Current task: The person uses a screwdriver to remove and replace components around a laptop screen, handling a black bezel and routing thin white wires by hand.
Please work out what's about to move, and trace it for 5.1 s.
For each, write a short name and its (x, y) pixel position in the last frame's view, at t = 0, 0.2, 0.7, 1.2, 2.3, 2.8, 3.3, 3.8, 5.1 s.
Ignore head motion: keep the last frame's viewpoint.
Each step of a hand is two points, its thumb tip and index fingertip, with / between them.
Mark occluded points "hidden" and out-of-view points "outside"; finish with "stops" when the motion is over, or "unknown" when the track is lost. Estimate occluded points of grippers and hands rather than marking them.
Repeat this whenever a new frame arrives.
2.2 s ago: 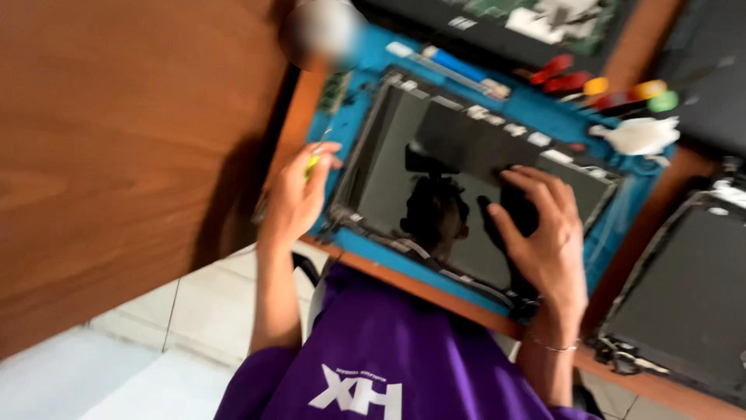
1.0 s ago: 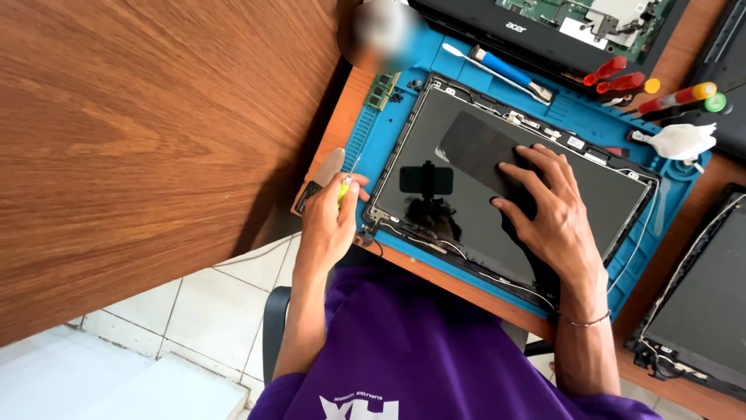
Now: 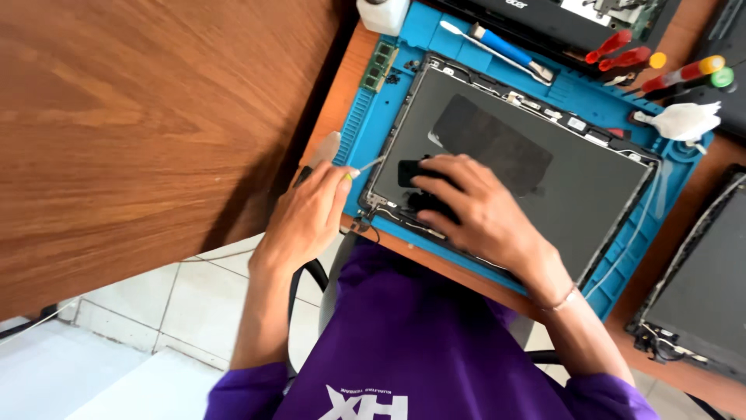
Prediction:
yellow-green screwdriver: (352, 175) (349, 202) (351, 201) hidden (356, 193) (352, 139) (363, 123) (372, 109) (353, 179)
laptop screen assembly with glossy panel: (507, 177) (507, 177) (507, 177) (507, 177) (507, 177) (493, 196) (497, 190) (508, 172) (516, 167)
left hand: (347, 181)/(351, 176) (345, 205)/(344, 196) (343, 203)/(331, 208) (355, 193)/(357, 194) (356, 190)/(330, 194) (351, 151)/(347, 157) (365, 139)/(380, 134) (371, 123)/(384, 119) (346, 181)/(339, 179)
right hand: (425, 217)/(420, 181) (401, 220)/(396, 191) (399, 223)/(392, 195) (399, 218)/(391, 189) (440, 243)/(433, 195) (598, 243)/(636, 223) (597, 243)/(640, 225) (611, 224)/(654, 201) (400, 206)/(394, 177)

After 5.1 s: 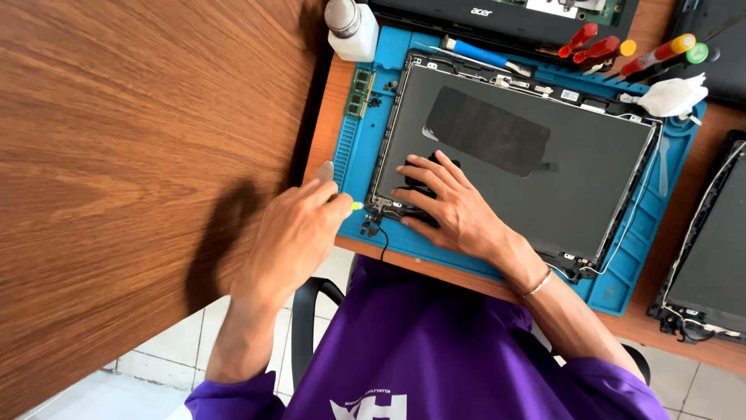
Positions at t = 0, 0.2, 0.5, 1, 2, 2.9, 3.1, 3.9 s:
left hand: (349, 210)/(342, 209) (346, 211)/(342, 210) (346, 211)/(352, 206) (369, 216)/(369, 216) (367, 208)/(372, 200) (377, 199)/(360, 205) (369, 204)/(359, 202) (373, 211)/(357, 215)

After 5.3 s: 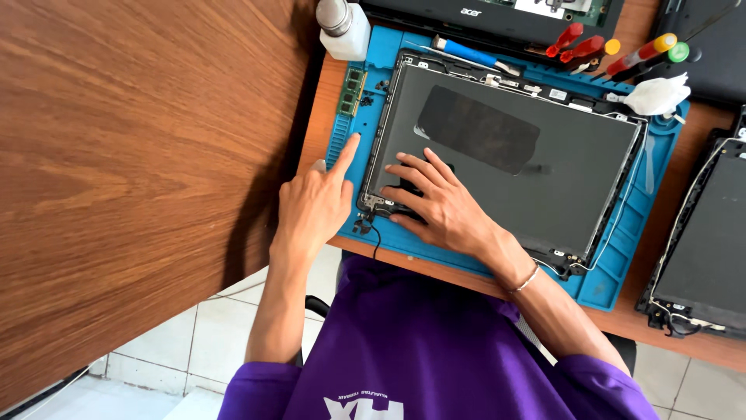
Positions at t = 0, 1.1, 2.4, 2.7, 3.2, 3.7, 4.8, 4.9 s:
left hand: (342, 180)/(353, 129) (341, 208)/(336, 206) (366, 199)/(363, 204) (360, 197)/(356, 204) (352, 200)/(351, 206) (351, 200)/(352, 198) stops

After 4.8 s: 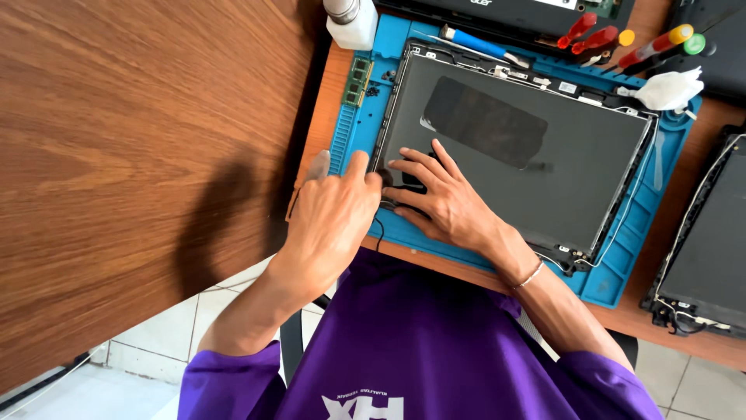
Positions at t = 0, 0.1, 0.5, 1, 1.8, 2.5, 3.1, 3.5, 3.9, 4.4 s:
yellow-green screwdriver: hidden hidden hidden (336, 158) (344, 168) (347, 163) (349, 169) (351, 170) (350, 163) (348, 164)
left hand: (363, 191)/(353, 188) (358, 192)/(354, 187) (355, 194)/(345, 198) (333, 166)/(322, 163) (344, 175)/(352, 125) (345, 178)/(352, 136) (348, 177)/(351, 151) (349, 179)/(353, 154) (352, 174)/(355, 150) (352, 168)/(348, 149)
right hand: (402, 214)/(384, 194) (403, 213)/(385, 195) (401, 212)/(386, 193) (400, 210)/(391, 191) (400, 211)/(392, 190) (399, 211)/(390, 190) (401, 210)/(394, 189) (408, 212)/(396, 188) (411, 213)/(398, 189) (413, 212)/(404, 187)

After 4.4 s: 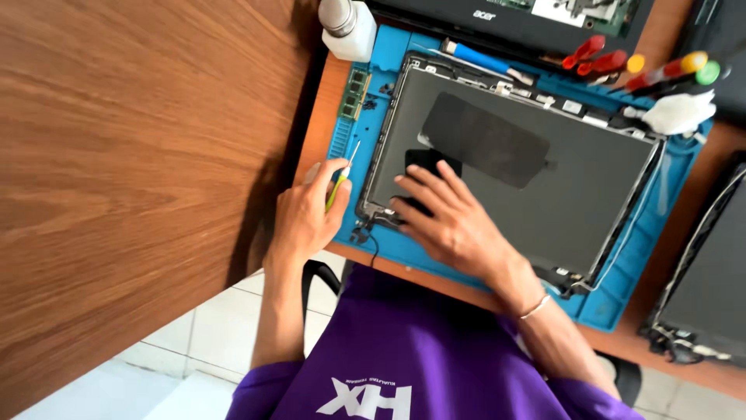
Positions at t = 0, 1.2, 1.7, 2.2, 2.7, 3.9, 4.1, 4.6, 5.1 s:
yellow-green screwdriver: (342, 178) (335, 179) (336, 171) (338, 173) (353, 129) (386, 79) (389, 81) (391, 77) hidden
laptop screen assembly with glossy panel: (507, 173) (489, 181) (493, 183) (486, 203) (492, 196) stops
left hand: (345, 183)/(343, 163) (340, 167)/(343, 154) (338, 167)/(343, 158) (336, 180)/(341, 169) (353, 132)/(354, 113) (379, 67)/(373, 73) (379, 72)/(375, 74) (370, 71)/(381, 68) (387, 74)/(395, 67)
right hand: (407, 229)/(398, 204) (580, 162)/(623, 129) (569, 166)/(616, 129) (561, 187)/(600, 147) (458, 152)/(470, 106) (415, 141)/(416, 100) unknown

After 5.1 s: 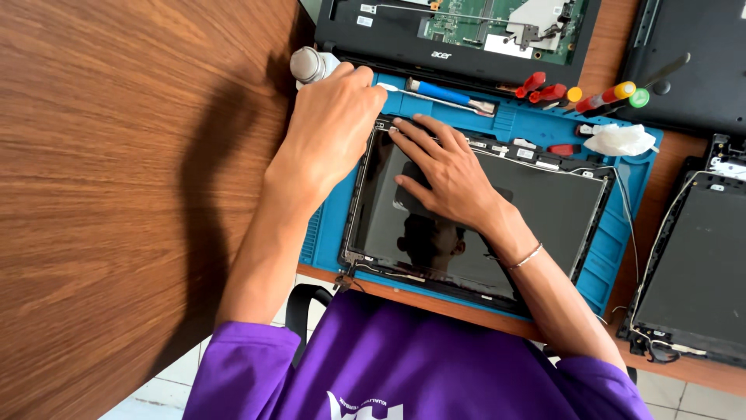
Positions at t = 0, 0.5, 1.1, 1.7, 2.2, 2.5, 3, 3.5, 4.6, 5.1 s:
left hand: (362, 112)/(369, 105) (381, 110)/(376, 114) (371, 105)/(370, 104) (366, 111)/(369, 101) (364, 113)/(363, 109) (368, 115)/(368, 110) (364, 114)/(364, 109) (364, 110)/(365, 105) (313, 196)/(308, 188) (316, 228)/(325, 182)

